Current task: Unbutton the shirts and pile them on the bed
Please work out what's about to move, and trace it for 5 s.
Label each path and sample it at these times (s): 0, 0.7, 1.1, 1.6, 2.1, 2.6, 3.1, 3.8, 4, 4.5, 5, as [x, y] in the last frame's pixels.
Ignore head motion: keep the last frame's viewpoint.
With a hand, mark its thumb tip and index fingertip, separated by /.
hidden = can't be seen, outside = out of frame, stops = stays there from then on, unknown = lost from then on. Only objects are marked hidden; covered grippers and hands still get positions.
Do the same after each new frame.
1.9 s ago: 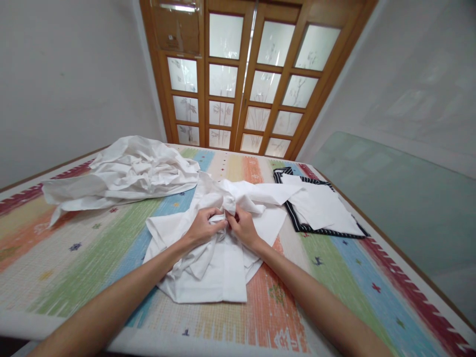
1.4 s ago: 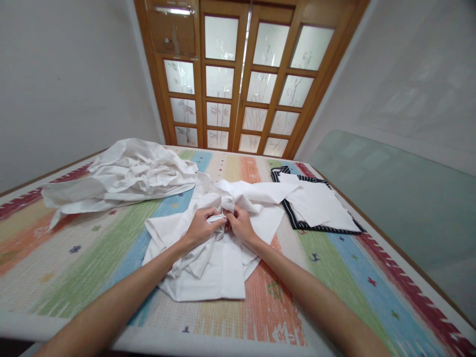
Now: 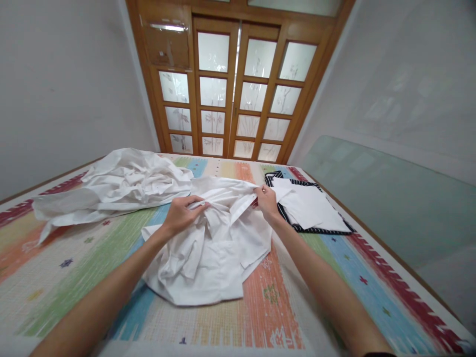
white button-up shirt: [212, 238] [215, 228] [214, 231] stops
left hand: [208, 205]/[206, 206] [200, 221]/[195, 221] [230, 222]/[221, 221] [232, 221]/[235, 225] [232, 223]/[236, 232] [232, 224]/[236, 229] [235, 230]/[232, 234] [237, 232]/[235, 231] stops
right hand: [255, 190]/[257, 193] [222, 209]/[233, 218] [228, 215]/[230, 222] [233, 218]/[239, 226] [232, 219]/[236, 232] [234, 220]/[241, 231] [231, 226]/[237, 236] [231, 225]/[236, 230] [231, 223]/[237, 229] [231, 222]/[236, 226] [232, 222]/[240, 230]

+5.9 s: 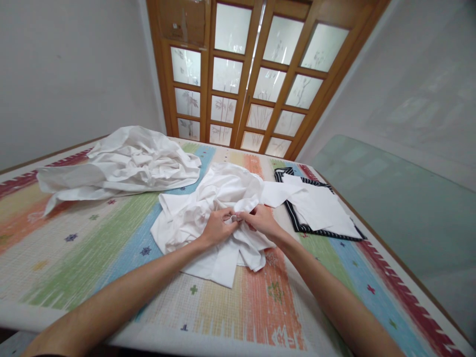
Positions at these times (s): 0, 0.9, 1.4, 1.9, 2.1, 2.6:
left hand: [240, 221]/[239, 222] [235, 223]/[229, 234] [240, 219]/[236, 225] [238, 219]/[234, 226] [239, 220]/[235, 228] [233, 212]/[229, 214]
right hand: [238, 214]/[246, 221] [235, 214]/[245, 225] [240, 209]/[244, 219] [238, 207]/[245, 214] [236, 209]/[244, 213] [258, 199]/[261, 206]

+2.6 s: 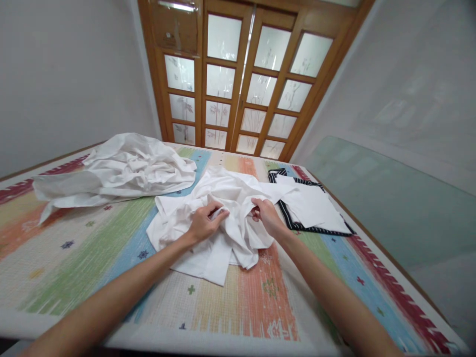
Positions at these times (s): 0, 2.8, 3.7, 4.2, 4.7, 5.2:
white button-up shirt: [214, 222] [54, 45] [114, 172] [116, 174] [112, 176] [104, 176]
white button-up shirt: [312, 206] [312, 206] [312, 206] [311, 201] [313, 201] [285, 193]
left hand: [228, 212]/[224, 215] [117, 101]/[46, 59] [180, 194]/[189, 172] [189, 178]/[184, 169] [187, 185]/[189, 179] [220, 196]/[218, 179]
right hand: [251, 199]/[255, 206] [243, 226]/[239, 222] [259, 212]/[256, 210] [294, 212]/[292, 208] [303, 203]/[301, 203] [309, 157]/[301, 157]

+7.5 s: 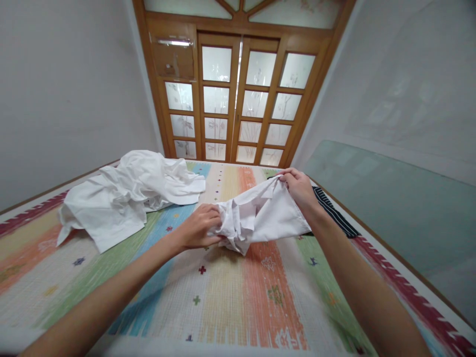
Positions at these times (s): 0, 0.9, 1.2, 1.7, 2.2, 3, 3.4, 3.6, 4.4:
white button-up shirt: [260, 213] [216, 229] [213, 230] [211, 219] [230, 184] [227, 198] [225, 194] [222, 216] [218, 234]
left hand: [224, 238]/[223, 231] [181, 182]/[178, 180] [204, 194]/[205, 181] [198, 169]/[209, 155] [192, 127]/[189, 116] [183, 146]/[182, 150] [164, 135]/[164, 144] [164, 158]/[156, 165] [196, 210]/[200, 197]
right hand: [281, 178]/[277, 178] [277, 188]/[274, 191] [222, 199]/[222, 168] [225, 164]/[222, 166] [233, 135]/[239, 117] [261, 155]/[260, 159] [257, 168]/[254, 156] [279, 185]/[274, 184] unknown

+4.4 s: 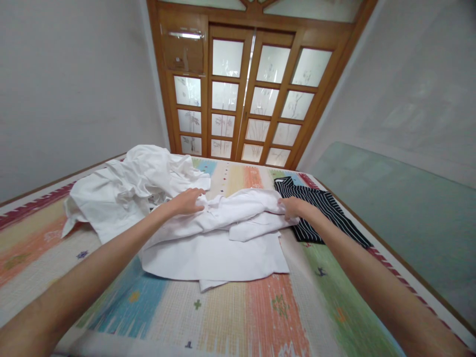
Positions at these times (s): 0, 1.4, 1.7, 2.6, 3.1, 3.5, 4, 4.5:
left hand: [200, 209]/[204, 196] [200, 204]/[207, 205] [212, 214]/[211, 218] [213, 216]/[213, 219] [215, 219]/[213, 219] [201, 202]/[197, 207] [203, 205]/[199, 210] [206, 229]/[217, 216]

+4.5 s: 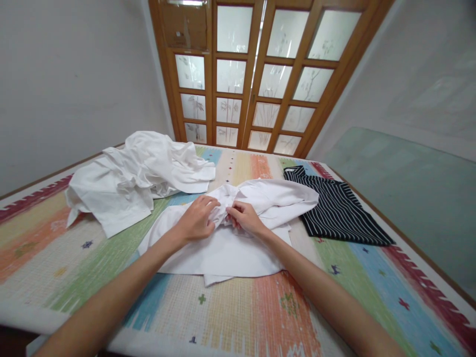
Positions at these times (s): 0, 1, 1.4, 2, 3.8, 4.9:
white button-up shirt: [228, 229] [229, 229] [229, 229] [229, 228] [222, 232] [221, 242]
left hand: [210, 222]/[222, 208] [227, 217]/[225, 224] [227, 221]/[227, 223] [212, 202]/[209, 205] [182, 205]/[188, 199] [225, 207]/[228, 201]
right hand: [226, 209]/[230, 216] [226, 215]/[232, 222] [226, 212]/[231, 221] [248, 190]/[252, 198] [312, 176]/[313, 168] [227, 205]/[230, 216]

